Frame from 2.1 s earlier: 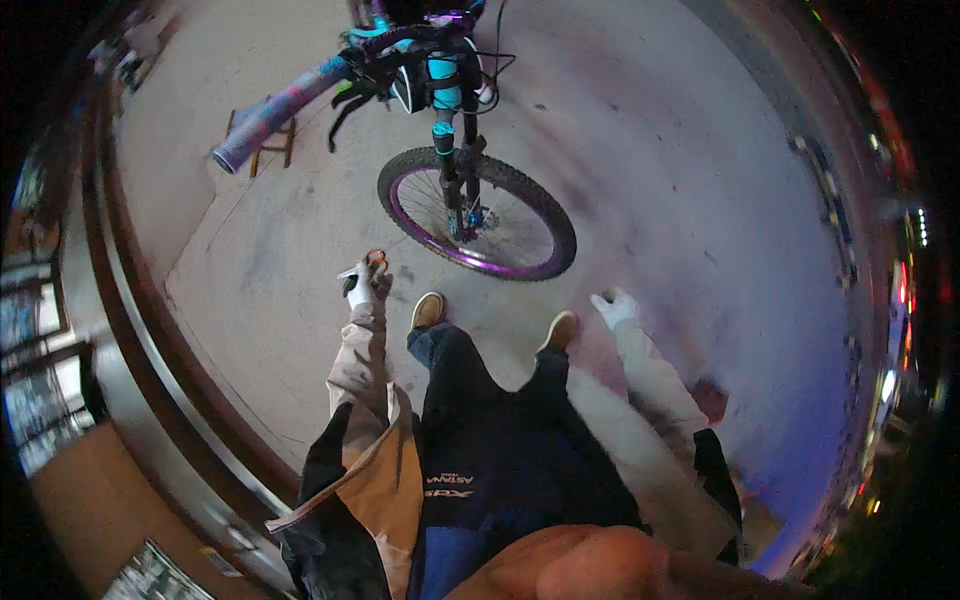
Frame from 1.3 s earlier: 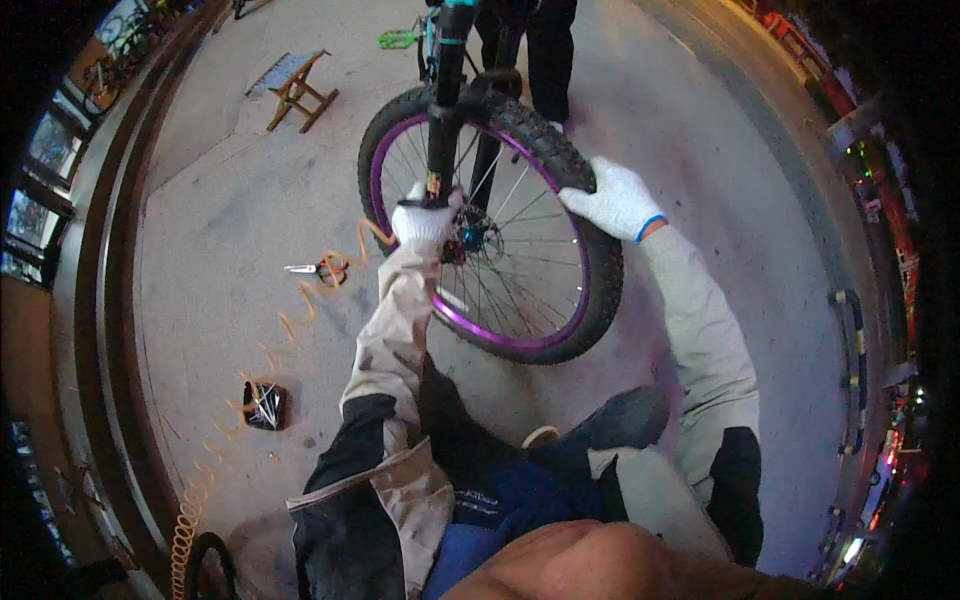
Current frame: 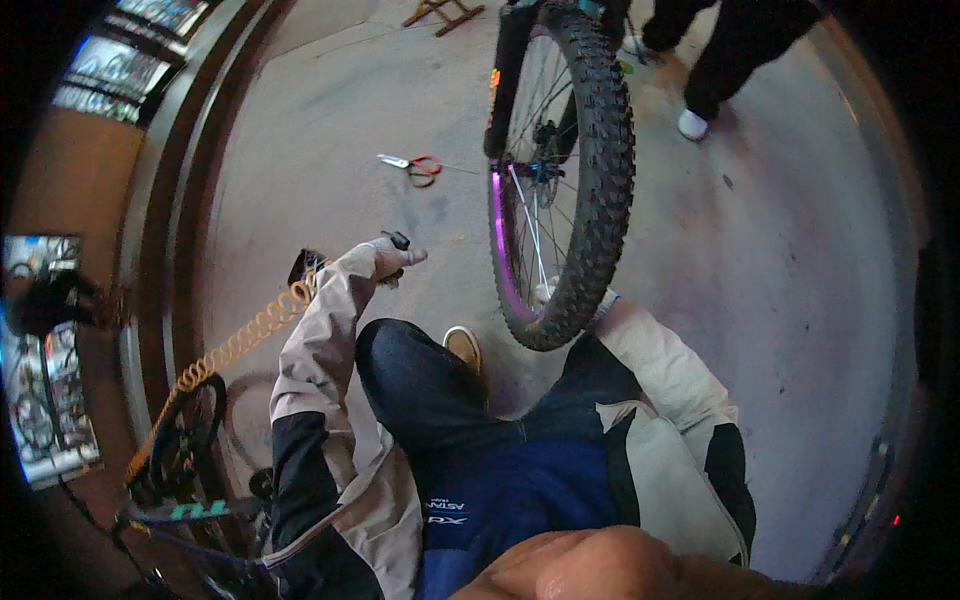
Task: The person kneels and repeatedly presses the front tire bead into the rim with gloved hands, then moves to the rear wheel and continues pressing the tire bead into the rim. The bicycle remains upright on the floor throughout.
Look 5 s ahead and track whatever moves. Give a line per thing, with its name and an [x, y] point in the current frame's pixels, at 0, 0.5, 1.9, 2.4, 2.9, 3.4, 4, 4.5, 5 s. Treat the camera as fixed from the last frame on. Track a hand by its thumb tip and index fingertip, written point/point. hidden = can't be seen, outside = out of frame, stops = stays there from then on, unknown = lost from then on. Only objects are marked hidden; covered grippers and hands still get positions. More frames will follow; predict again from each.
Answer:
bicycle front wheel with purple rim and knobby tire: [558, 172] [550, 155] [580, 165] [590, 172] [572, 171] [570, 166] [569, 172] [561, 172] [550, 168]
orange coiled air hose with black nozzle: [240, 342] [264, 330] [297, 322] [311, 317] [304, 317] [308, 321] [308, 312] [295, 316] [291, 331]
left hand: [430, 260]/[407, 267] [448, 274]/[434, 282] [509, 264]/[506, 268] [515, 291]/[519, 284] [528, 284]/[531, 274] [527, 285]/[528, 277] [524, 286]/[521, 274] [513, 273]/[519, 251] [505, 272]/[497, 260]
right hand: [549, 289]/[539, 280] [536, 278]/[520, 261] [559, 255]/[552, 256] [583, 266]/[574, 257] [554, 340]/[559, 245] [549, 336]/[545, 247] [549, 334]/[544, 256] [534, 332]/[518, 285] [529, 334]/[516, 288]

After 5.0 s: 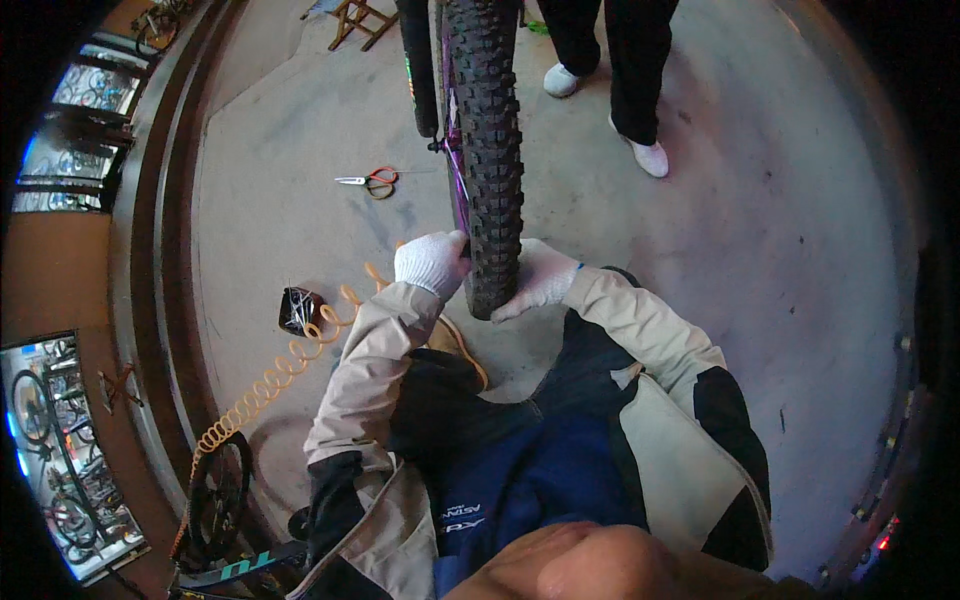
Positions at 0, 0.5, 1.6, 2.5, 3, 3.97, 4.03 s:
left hand: [465, 262]/[455, 251] [466, 267]/[449, 257] [482, 250]/[464, 192] [488, 254]/[467, 199] [490, 252]/[467, 201] [482, 264]/[468, 206] [482, 265]/[469, 210]
right hand: [499, 321]/[478, 277] [519, 323]/[499, 243] [549, 271]/[540, 260] [536, 265]/[530, 265] [532, 268]/[527, 266] [498, 228]/[504, 200] [495, 242]/[504, 208]

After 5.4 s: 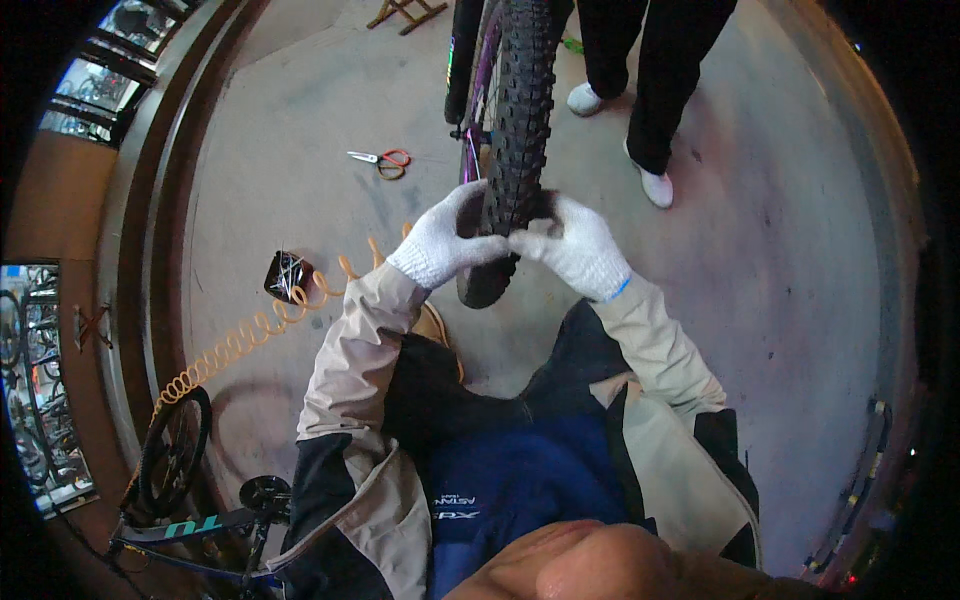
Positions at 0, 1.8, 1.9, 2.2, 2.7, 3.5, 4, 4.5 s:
left hand: [507, 247]/[498, 192] [480, 170]/[473, 172] [482, 170]/[475, 172] [481, 173]/[473, 174] [468, 166]/[467, 189] [466, 167]/[463, 190] [466, 170]/[458, 203] [468, 171]/[458, 201]
right hand: [514, 239]/[526, 205] [614, 222]/[614, 216] [614, 223]/[613, 216] [617, 225]/[613, 221] [623, 228]/[617, 241] [626, 241]/[622, 245] [623, 240]/[615, 247] [624, 240]/[617, 251]

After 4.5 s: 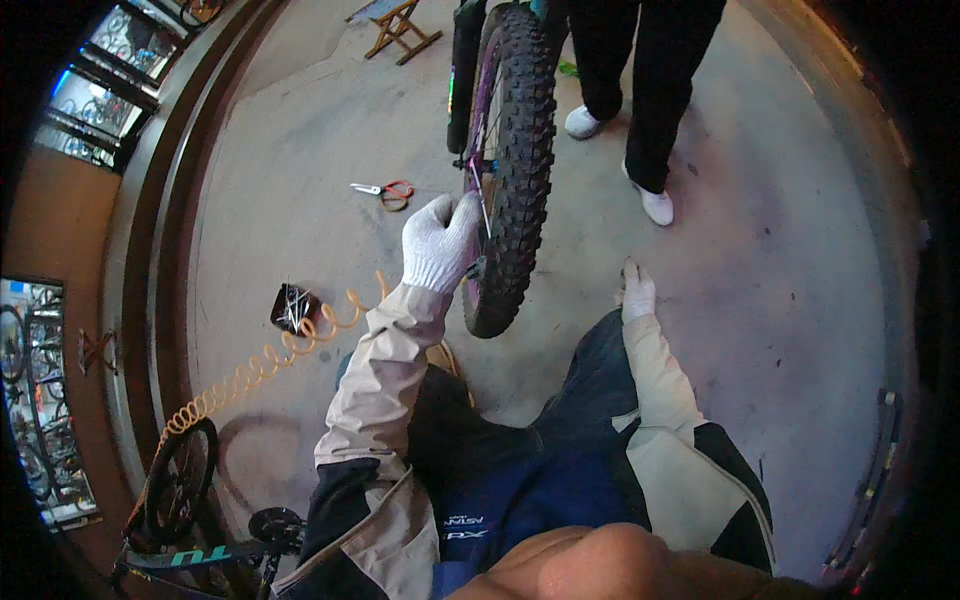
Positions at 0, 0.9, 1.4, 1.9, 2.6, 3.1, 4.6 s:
right hand: [628, 259]/[621, 271] [636, 259]/[622, 271] [652, 259]/[622, 257] [650, 260]/[624, 257] [642, 254]/[620, 256] stops

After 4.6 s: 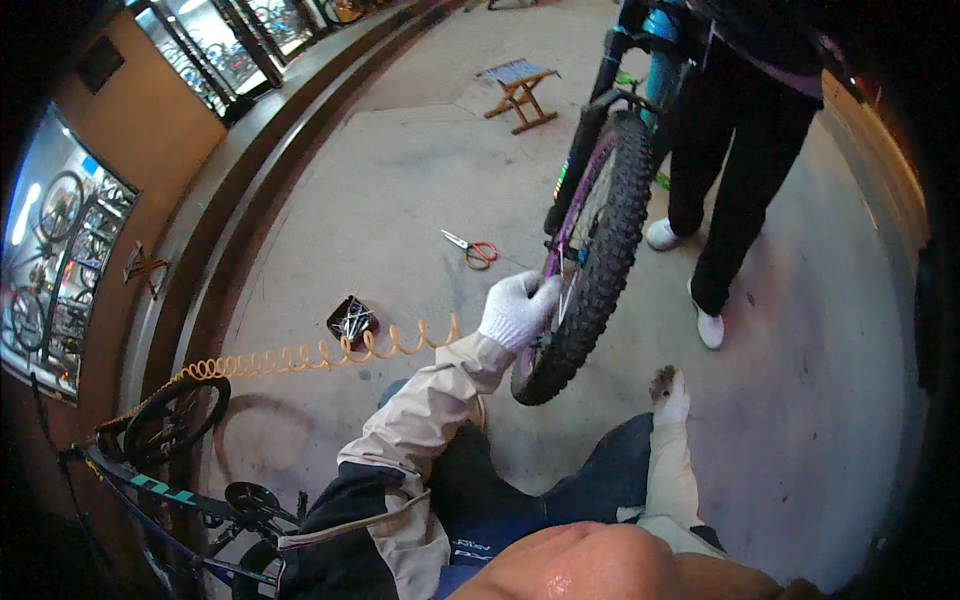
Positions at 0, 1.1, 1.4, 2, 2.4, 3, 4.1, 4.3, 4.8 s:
left hand: [556, 281]/[542, 302] [555, 282]/[541, 300] [555, 279]/[538, 302] [550, 278]/[540, 282] [551, 281]/[545, 278] [550, 286]/[553, 281] [570, 360]/[574, 303] stops
right hand: [682, 371]/[669, 369] [679, 367]/[666, 372] [680, 369]/[668, 374] [676, 367]/[663, 371] [676, 367]/[662, 370] [682, 365]/[661, 369] [577, 335]/[588, 313] [576, 339]/[591, 315] [575, 344]/[589, 322]

